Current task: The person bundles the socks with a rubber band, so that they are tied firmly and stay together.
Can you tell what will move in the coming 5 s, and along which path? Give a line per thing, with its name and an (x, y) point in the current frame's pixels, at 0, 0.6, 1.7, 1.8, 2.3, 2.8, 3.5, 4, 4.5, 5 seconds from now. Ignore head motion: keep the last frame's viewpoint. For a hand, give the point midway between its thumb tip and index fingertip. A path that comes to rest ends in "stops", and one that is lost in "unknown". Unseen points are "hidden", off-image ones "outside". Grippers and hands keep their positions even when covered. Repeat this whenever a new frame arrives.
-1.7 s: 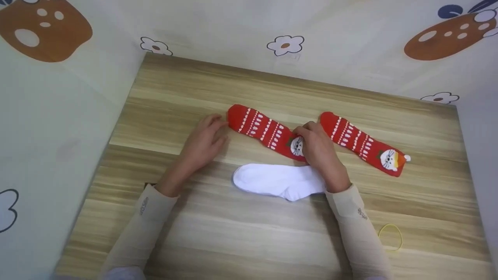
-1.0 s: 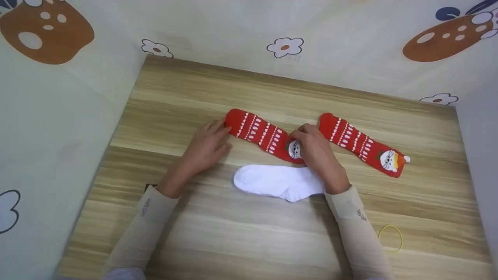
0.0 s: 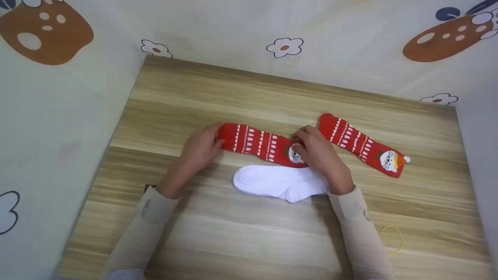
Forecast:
red patterned sock with cat face: (265, 145) (267, 146) (274, 138) (275, 138) (284, 141) (291, 147) (293, 152) (296, 157) (297, 166) (293, 171)
left hand: (220, 136) (220, 143) (227, 131) (228, 131) (232, 135) (235, 141) (239, 144) (243, 150) (244, 160) (241, 167)
right hand: (289, 145) (291, 145) (309, 137) (310, 137) (326, 139) (334, 142) (339, 149) (343, 158) (347, 162) (340, 164)

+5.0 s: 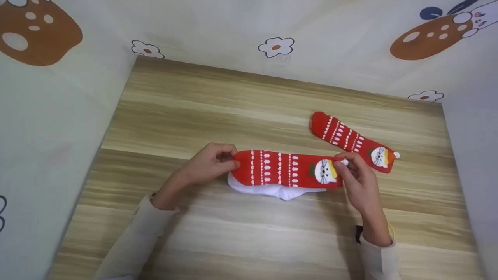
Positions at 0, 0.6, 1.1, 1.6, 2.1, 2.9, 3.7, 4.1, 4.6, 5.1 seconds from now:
red patterned sock with cat face: (287, 170) (280, 170) (283, 174) (281, 176) (277, 178) stops
left hand: (235, 168) (233, 170) (230, 174) (229, 175) (225, 176) (236, 176) (246, 152) (262, 138) (265, 135) (268, 135)
right hand: (333, 162) (322, 160) (324, 164) (321, 168) (316, 173) (315, 175) (327, 163) (348, 155) (357, 153) (360, 154)

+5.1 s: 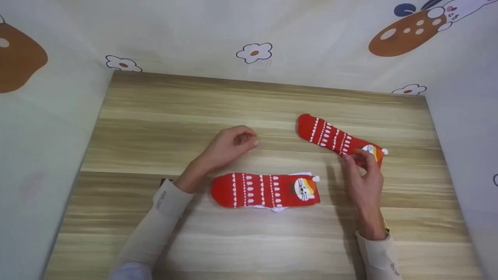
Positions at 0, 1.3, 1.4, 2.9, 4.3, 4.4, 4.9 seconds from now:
red patterned sock with cat face: (339, 141) (340, 142) (339, 142) (340, 143) (329, 141) (328, 140) (320, 139)
left hand: (254, 143) (271, 135) (272, 135) (293, 123) (285, 125) (283, 125) (273, 127)
right hand: (348, 154) (372, 153) (372, 153) (383, 154) (369, 157) (369, 157) (362, 153)

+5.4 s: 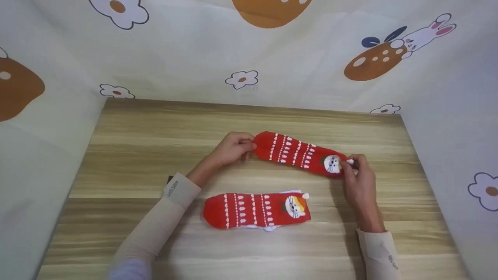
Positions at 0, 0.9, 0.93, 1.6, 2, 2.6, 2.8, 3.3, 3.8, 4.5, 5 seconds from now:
red patterned sock with cat face: (300, 154) (296, 155) (296, 155) (291, 158) (288, 160) (286, 161) (285, 162) (283, 165) (280, 167) (277, 172) (273, 177)
left hand: (255, 148) (246, 151) (245, 151) (238, 156) (235, 159) (233, 162) (231, 163) (228, 165) (224, 168) (221, 172) (219, 178)
right hand: (342, 162) (339, 163) (339, 163) (337, 164) (334, 164) (332, 165) (331, 166) (328, 167) (325, 169) (323, 176) (321, 180)

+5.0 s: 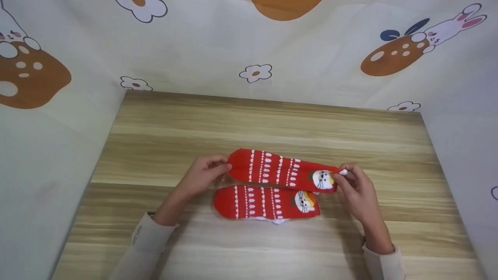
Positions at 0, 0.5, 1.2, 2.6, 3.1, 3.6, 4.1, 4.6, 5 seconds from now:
red patterned sock with cat face: (283, 171) (283, 174) (279, 183) (269, 200) stops
left hand: (230, 169) (230, 173) (223, 182) (211, 201) (211, 206) (210, 208) (209, 198) (232, 181) (245, 189)
right hand: (331, 176) (331, 177) (325, 178) (313, 189) (311, 192) (309, 194) (309, 193) (318, 189) (318, 193)

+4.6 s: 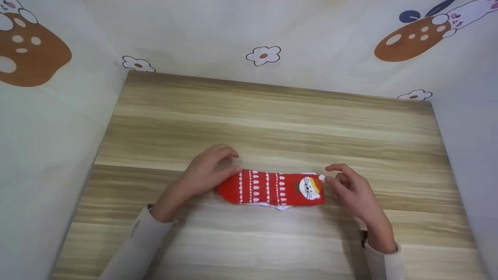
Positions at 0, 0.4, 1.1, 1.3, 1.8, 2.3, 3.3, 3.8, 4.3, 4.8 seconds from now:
yellow rubber band: hidden hidden hidden hidden hidden hidden (391, 240) (391, 240) (385, 238) (382, 232)
left hand: (237, 167) (250, 175) (259, 183) (262, 184) (269, 186) (274, 187) (280, 188) (287, 188) (293, 185) (291, 185)
right hand: (323, 177) (323, 181) (330, 190) (333, 193) (338, 204) (344, 213) (378, 235) (385, 240) (384, 238) (389, 227)

